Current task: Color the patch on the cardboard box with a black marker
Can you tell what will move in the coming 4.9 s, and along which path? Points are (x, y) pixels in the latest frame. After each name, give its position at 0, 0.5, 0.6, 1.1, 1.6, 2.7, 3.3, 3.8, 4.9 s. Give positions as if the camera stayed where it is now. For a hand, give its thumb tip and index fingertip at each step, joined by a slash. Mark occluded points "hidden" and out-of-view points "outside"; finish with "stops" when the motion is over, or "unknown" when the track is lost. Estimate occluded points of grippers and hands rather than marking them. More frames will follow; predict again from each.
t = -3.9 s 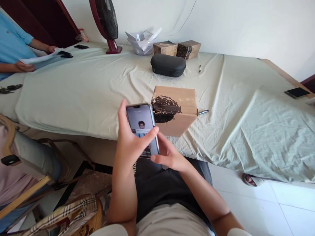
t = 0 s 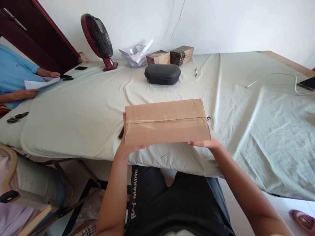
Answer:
cardboard box with black patch: hidden (183, 101) (182, 104) (178, 118) (176, 109) (173, 105) (164, 126) (163, 123) (166, 123)

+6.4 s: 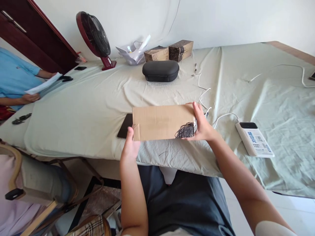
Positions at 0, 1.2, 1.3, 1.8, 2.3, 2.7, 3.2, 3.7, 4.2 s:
cardboard box with black patch: (163, 122) (177, 110) (177, 110) (168, 129) (170, 114) (161, 126) (169, 119) (157, 120) (163, 125)
black marker: (207, 115) (207, 115) (207, 115) (207, 115) (207, 115) (207, 115) (207, 115) (192, 120) (190, 114)
left hand: (127, 125)/(140, 119) (162, 148)/(145, 115) (160, 147)/(144, 116) (155, 153)/(158, 132) (149, 140)/(125, 114) (142, 137)/(122, 113) (152, 133)/(143, 112) (146, 135)/(135, 112) (151, 143)/(140, 115)

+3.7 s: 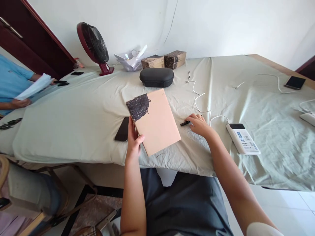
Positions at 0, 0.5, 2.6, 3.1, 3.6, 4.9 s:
cardboard box with black patch: (154, 121) (161, 126) hidden (159, 113) (163, 114) (166, 119)
black marker: (187, 122) (185, 116) (160, 155) (159, 157) (162, 155) (195, 106)
left hand: (145, 135)/(133, 114) (149, 143)/(138, 118) unknown
right hand: (190, 124)/(184, 121) (184, 118)/(182, 120) (163, 136)/(161, 139) (164, 133)/(161, 134) (166, 128)/(163, 128) (182, 106)/(185, 111)

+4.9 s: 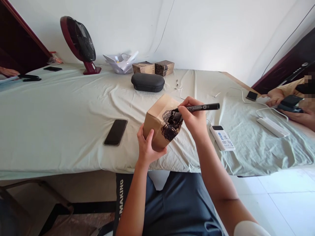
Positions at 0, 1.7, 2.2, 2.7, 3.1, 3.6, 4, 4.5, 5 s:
cardboard box with black patch: (162, 121) (157, 123) (155, 123) (153, 123) (152, 124) (152, 123) stops
black marker: (198, 108) (191, 126) (172, 148) (190, 156) (184, 128) (182, 125) (180, 121) (178, 117) (180, 119)
left hand: (164, 144)/(153, 129) (162, 148)/(138, 125) unknown
right hand: (180, 108)/(182, 113) (175, 118)/(175, 121) (154, 140)/(154, 142) (192, 151)/(187, 143) (188, 133)/(184, 130) (171, 123)/(170, 122) (168, 116)/(166, 118) (184, 104)/(178, 113) (169, 115)/(174, 121)

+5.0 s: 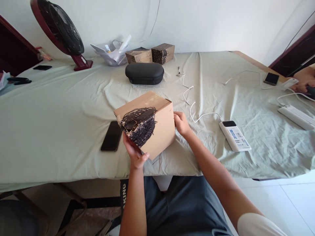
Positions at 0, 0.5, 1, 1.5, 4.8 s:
cardboard box with black patch: (147, 124) (145, 124) (150, 113) (152, 111) (144, 117)
black smartphone: (112, 136) (112, 136) (116, 131) (111, 131) (112, 141)
left hand: (149, 153)/(125, 130) (144, 148)/(122, 127) (122, 131)/(109, 125) (121, 128)/(100, 123) (127, 124)/(121, 92)
right hand: (170, 114)/(176, 121) (167, 123)/(157, 114) (159, 129)/(167, 101) (160, 127)/(170, 100) (160, 140)/(161, 105)

